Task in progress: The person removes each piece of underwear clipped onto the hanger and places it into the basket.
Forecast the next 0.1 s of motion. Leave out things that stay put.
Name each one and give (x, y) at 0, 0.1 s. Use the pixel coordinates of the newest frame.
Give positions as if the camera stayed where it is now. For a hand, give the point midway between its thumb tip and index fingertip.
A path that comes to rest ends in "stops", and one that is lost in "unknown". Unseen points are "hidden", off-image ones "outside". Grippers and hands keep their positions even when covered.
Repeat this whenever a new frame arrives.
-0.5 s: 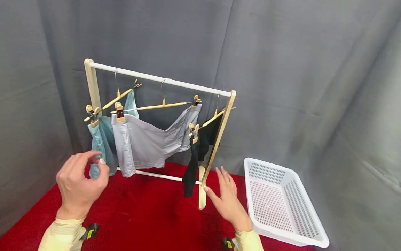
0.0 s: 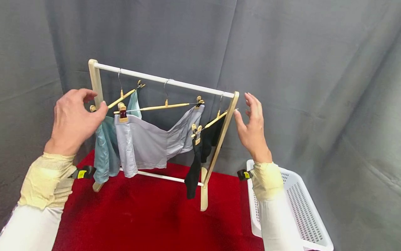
right hand: (238, 105) (237, 96)

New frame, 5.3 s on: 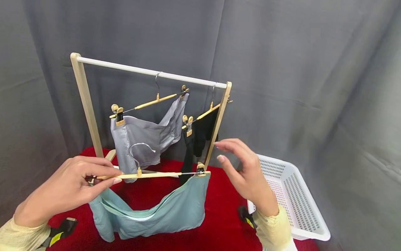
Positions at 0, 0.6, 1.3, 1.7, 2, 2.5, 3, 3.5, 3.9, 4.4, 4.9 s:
teal underwear: (154, 218) (171, 216) (179, 212) (177, 208) (165, 210) (169, 216) (170, 220) (174, 222) (175, 223) (175, 222) (171, 222)
wooden clip hanger: (140, 175) (155, 173) (163, 171) (164, 167) (166, 167) (171, 166) (176, 169) (188, 170) (189, 170) (193, 169) (194, 168)
left hand: (125, 178) (142, 176) (154, 176) (154, 172) (156, 171) (161, 170) (166, 173) (177, 173) (179, 172) (157, 161) (153, 168)
right hand: (217, 150) (208, 167) (211, 166) (211, 163) (212, 162) (218, 159) (214, 158) (194, 169) (193, 172) (197, 170) (197, 169)

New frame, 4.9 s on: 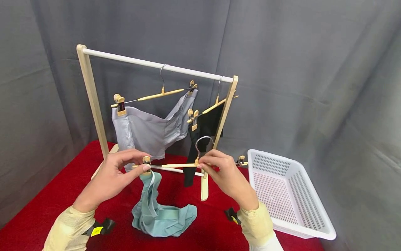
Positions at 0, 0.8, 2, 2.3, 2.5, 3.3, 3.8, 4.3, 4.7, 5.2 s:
teal underwear: (158, 216) (157, 215) (157, 215) (157, 215) (157, 215) (157, 215) (157, 215) (157, 215) (140, 219) (134, 221)
wooden clip hanger: (195, 165) (195, 163) (194, 164) (190, 166) (188, 167) (184, 168) (174, 164) (168, 164) (166, 164) (164, 164)
left hand: (153, 162) (155, 160) (154, 156) (164, 161) (173, 165) (179, 170) (170, 168) (164, 168) (161, 169) (160, 168)
right hand: (199, 165) (199, 164) (197, 165) (195, 168) (193, 168) (189, 169) (187, 177) (168, 199) (147, 214) (144, 219)

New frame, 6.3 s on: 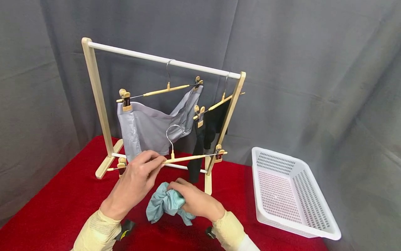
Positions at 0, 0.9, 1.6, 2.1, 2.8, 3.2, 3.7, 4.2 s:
teal underwear: (168, 202) (224, 200) (251, 180) (275, 178) (284, 188) (283, 197) stops
wooden clip hanger: (172, 160) (177, 157) (174, 157) (173, 157) (170, 159) (166, 160) (159, 163) (157, 165)
left hand: (168, 163) (172, 161) (169, 160) (168, 161) (166, 163) (161, 165) (155, 167) (153, 169)
right hand: (176, 195) (226, 193) (257, 174) (280, 170) (285, 179) (287, 191) (285, 194) (285, 195)

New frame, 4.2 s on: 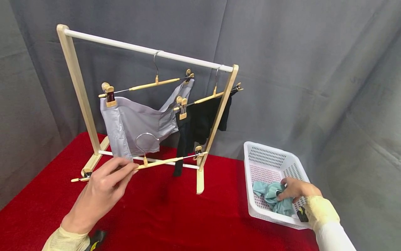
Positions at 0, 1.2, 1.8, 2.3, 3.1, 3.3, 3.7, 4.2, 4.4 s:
wooden clip hanger: (145, 165) (94, 158) (41, 104) (60, 82) (95, 70) (103, 71) (107, 74) (103, 73) (103, 73)
left hand: (141, 169) (88, 164) (35, 110) (57, 90) (94, 78) (102, 78) (107, 79) (96, 62) unknown
right hand: (276, 189) (258, 151) (242, 101) (234, 75) (232, 74) stops

